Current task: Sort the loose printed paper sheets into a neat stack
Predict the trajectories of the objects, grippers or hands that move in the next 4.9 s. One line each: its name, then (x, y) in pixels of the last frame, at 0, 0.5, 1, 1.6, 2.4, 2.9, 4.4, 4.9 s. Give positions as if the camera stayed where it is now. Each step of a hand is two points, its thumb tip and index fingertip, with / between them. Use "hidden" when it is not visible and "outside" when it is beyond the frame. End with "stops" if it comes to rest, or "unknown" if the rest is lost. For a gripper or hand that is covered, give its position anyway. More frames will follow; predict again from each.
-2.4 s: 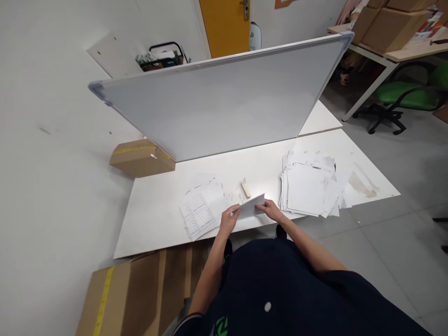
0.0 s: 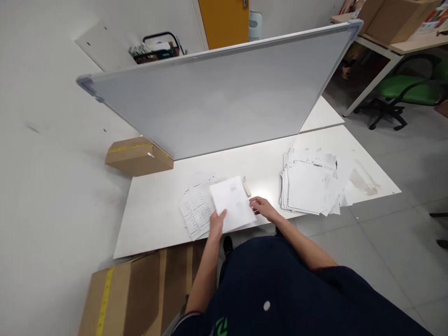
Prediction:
white paper sheets with faint print: (232, 203) (201, 209) (204, 205) (202, 210) stops
paper sheets printed with tables: hidden (305, 184) (304, 183) (301, 184) (249, 209) (230, 196) (248, 203) (245, 206)
left hand: (225, 209)/(224, 208) (195, 216)/(179, 214) (203, 217)/(190, 211) (225, 211)/(217, 203) (236, 206)/(236, 201) (227, 202)/(226, 198) (240, 207)/(240, 204) (233, 208)/(225, 198)
right hand: (252, 202)/(251, 202) (292, 192)/(300, 187) (291, 195)/(298, 191) (290, 193)/(287, 196) (287, 192)/(295, 186) (294, 187)/(292, 188) (258, 202)/(255, 200) (263, 201)/(259, 201)

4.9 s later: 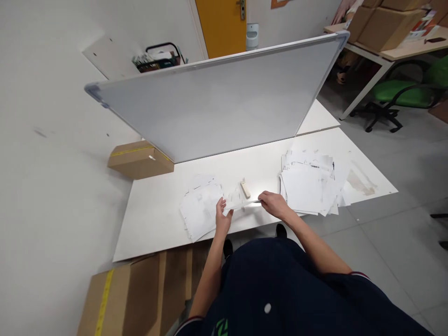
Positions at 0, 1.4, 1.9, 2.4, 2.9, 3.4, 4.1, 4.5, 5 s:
paper sheets printed with tables: (245, 207) (268, 209) (265, 208) (252, 198) (194, 210) (197, 209) (197, 213) stops
paper sheets printed with tables: hidden hidden hidden hidden (303, 185) (300, 184) (252, 210) (241, 206) (239, 204)
left hand: (233, 209)/(225, 199) (242, 205)/(243, 197) (242, 207)/(247, 196) (245, 205)/(244, 203) (191, 215)/(187, 214) (205, 217)/(191, 212) (237, 205)/(239, 201) (236, 207)/(235, 202) (233, 205)/(234, 202)
right hand: (262, 201)/(259, 202) (275, 206)/(273, 206) (272, 205)/(271, 206) (264, 199)/(263, 199) (286, 193)/(291, 188) (289, 194)/(293, 192) (268, 200)/(266, 205) (286, 191)/(293, 186) (293, 190)/(290, 189)

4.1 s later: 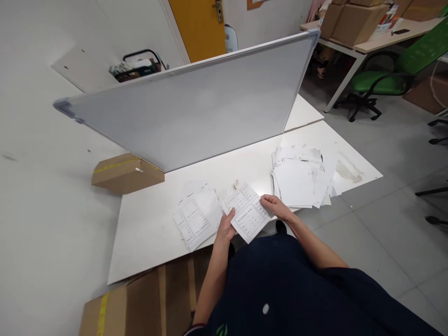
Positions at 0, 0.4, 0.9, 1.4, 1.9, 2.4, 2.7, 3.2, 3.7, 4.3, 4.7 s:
paper sheets printed with tables: (247, 212) (237, 208) (234, 207) (236, 206) (238, 205) (240, 203) (239, 205) (243, 210) (248, 212) (267, 210) (264, 209)
printed paper sheet: hidden (294, 180) (290, 177) (268, 175) hidden hidden hidden hidden hidden hidden hidden
right hand: (262, 199)/(261, 205) (280, 188)/(286, 182) (286, 186)/(284, 186) (278, 180)/(273, 181) (254, 195)/(254, 200) (252, 199)/(248, 196) (252, 203)/(248, 200) (257, 205)/(254, 206) (260, 206)/(257, 207) (272, 205)/(271, 207) (271, 204)/(270, 205)

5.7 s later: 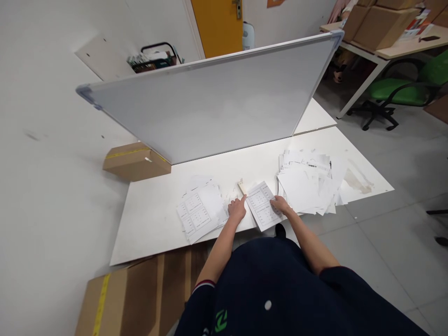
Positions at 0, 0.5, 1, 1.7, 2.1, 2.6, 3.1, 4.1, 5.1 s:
paper sheets printed with tables: (265, 205) (259, 196) (196, 214) stops
paper sheets printed with tables: hidden hidden (298, 184) (288, 187) (250, 207) (238, 203) (238, 203) (251, 200) (242, 208)
printed paper sheet: hidden hidden hidden hidden (299, 187) (298, 184) (278, 183) hidden hidden
left hand: (242, 206)/(245, 195) (245, 204)/(241, 201) (190, 222)/(187, 223) (212, 216)/(203, 209) (240, 204)/(242, 198) (234, 206)/(234, 202) (233, 203)/(233, 199) (236, 208)/(240, 204) (232, 212)/(227, 203)
right hand: (271, 201)/(270, 202) (269, 194)/(267, 195) (282, 193)/(285, 188) (292, 188)/(289, 190) (268, 194)/(266, 200) (286, 190)/(290, 188) (289, 180)/(287, 184) (259, 198)/(254, 196) (259, 204)/(257, 206)

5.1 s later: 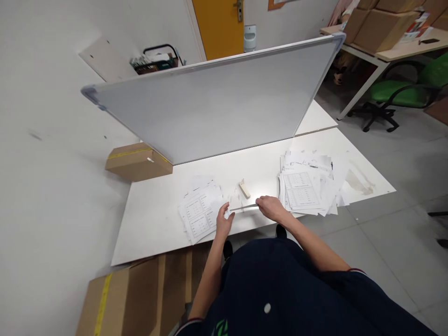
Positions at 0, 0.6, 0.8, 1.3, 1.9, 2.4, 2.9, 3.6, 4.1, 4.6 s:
paper sheets printed with tables: (244, 208) (261, 210) (270, 211) (267, 207) (267, 205) (247, 204) (195, 217) (196, 211) (197, 215) (197, 215)
paper sheets with blank backs: (302, 189) (302, 189) (302, 189) (302, 189) (302, 189) (302, 189) (302, 189) (296, 182) (270, 191) (245, 205)
left hand: (233, 212)/(229, 203) (237, 209)/(237, 205) (238, 209)/(237, 204) (242, 206)/(243, 197) (245, 207)/(247, 196) (240, 209)/(240, 206) (191, 222)/(180, 222) (208, 217)/(195, 210) (241, 211)/(235, 204) (237, 206)/(236, 203)
right hand: (261, 204)/(259, 206) (268, 202)/(268, 204) (278, 207)/(276, 208) (274, 204)/(272, 205) (274, 202)/(272, 203) (259, 203)/(256, 202) (289, 193)/(298, 187) (294, 197)/(292, 197) (273, 198)/(271, 199) (286, 192)/(291, 188)

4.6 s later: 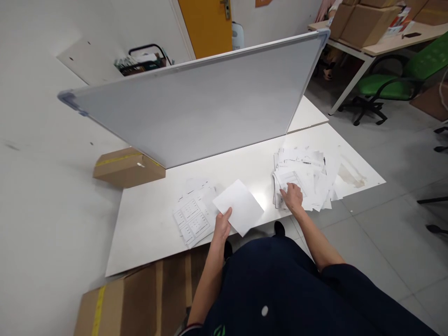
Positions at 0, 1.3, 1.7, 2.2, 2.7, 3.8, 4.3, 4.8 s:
paper sheets with blank backs: (238, 206) (231, 203) (238, 203) (240, 203) (244, 208) (247, 208) (247, 211) (265, 209)
printed paper sheet with blank back: (290, 181) (270, 178) hidden hidden hidden hidden hidden hidden
left hand: (232, 207)/(232, 203) (226, 204)/(229, 203) (228, 203)/(233, 201) (232, 207)/(234, 212) (235, 213)/(238, 207) (232, 211)/(231, 204) (236, 211)/(239, 209) (235, 213)/(235, 209)
right hand: (281, 190)/(285, 185) (284, 177)/(281, 178) (258, 192)/(259, 195) (254, 197)/(251, 196) (255, 202)/(252, 201) (260, 199)/(257, 201) (264, 204)/(259, 204) (272, 206)/(270, 205)

